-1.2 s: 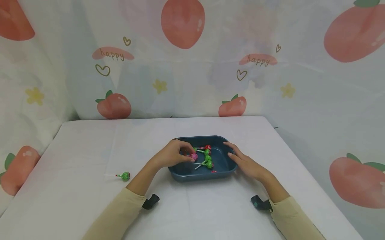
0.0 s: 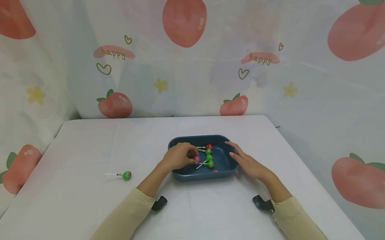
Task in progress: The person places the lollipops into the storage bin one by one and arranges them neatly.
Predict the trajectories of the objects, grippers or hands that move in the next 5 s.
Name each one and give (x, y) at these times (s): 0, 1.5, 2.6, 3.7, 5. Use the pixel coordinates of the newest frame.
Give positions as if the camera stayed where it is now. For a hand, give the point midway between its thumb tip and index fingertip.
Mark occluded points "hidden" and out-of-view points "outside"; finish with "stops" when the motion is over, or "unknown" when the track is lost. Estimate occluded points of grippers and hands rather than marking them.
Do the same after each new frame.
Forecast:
left hand: (204, 159) (205, 160) (195, 157) (171, 162) (139, 176)

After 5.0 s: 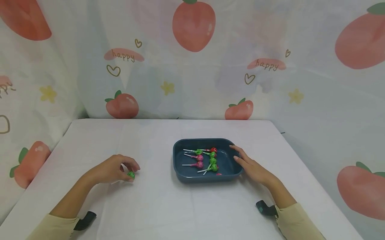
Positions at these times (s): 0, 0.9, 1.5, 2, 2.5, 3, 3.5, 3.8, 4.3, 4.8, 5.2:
green lollipop: (131, 175) (130, 174) (134, 168) (139, 163) (150, 160) (161, 154) (174, 154) (181, 155) (191, 157) (199, 160) (202, 161)
left hand: (143, 175) (140, 176) (143, 170) (149, 165) (159, 161) (171, 156) (184, 155) (191, 157) (201, 158) (209, 162) (212, 162)

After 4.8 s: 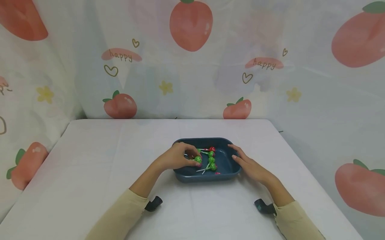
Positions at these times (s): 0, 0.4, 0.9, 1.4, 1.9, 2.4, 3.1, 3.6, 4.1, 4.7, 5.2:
green lollipop: (197, 159) (201, 161) (201, 165) (201, 166) (201, 166) (201, 167) (200, 168) stops
left hand: (207, 162) (211, 162) (210, 167) (210, 167) (209, 168) (209, 169) (208, 169) (208, 169) (209, 166) (207, 161) (199, 158)

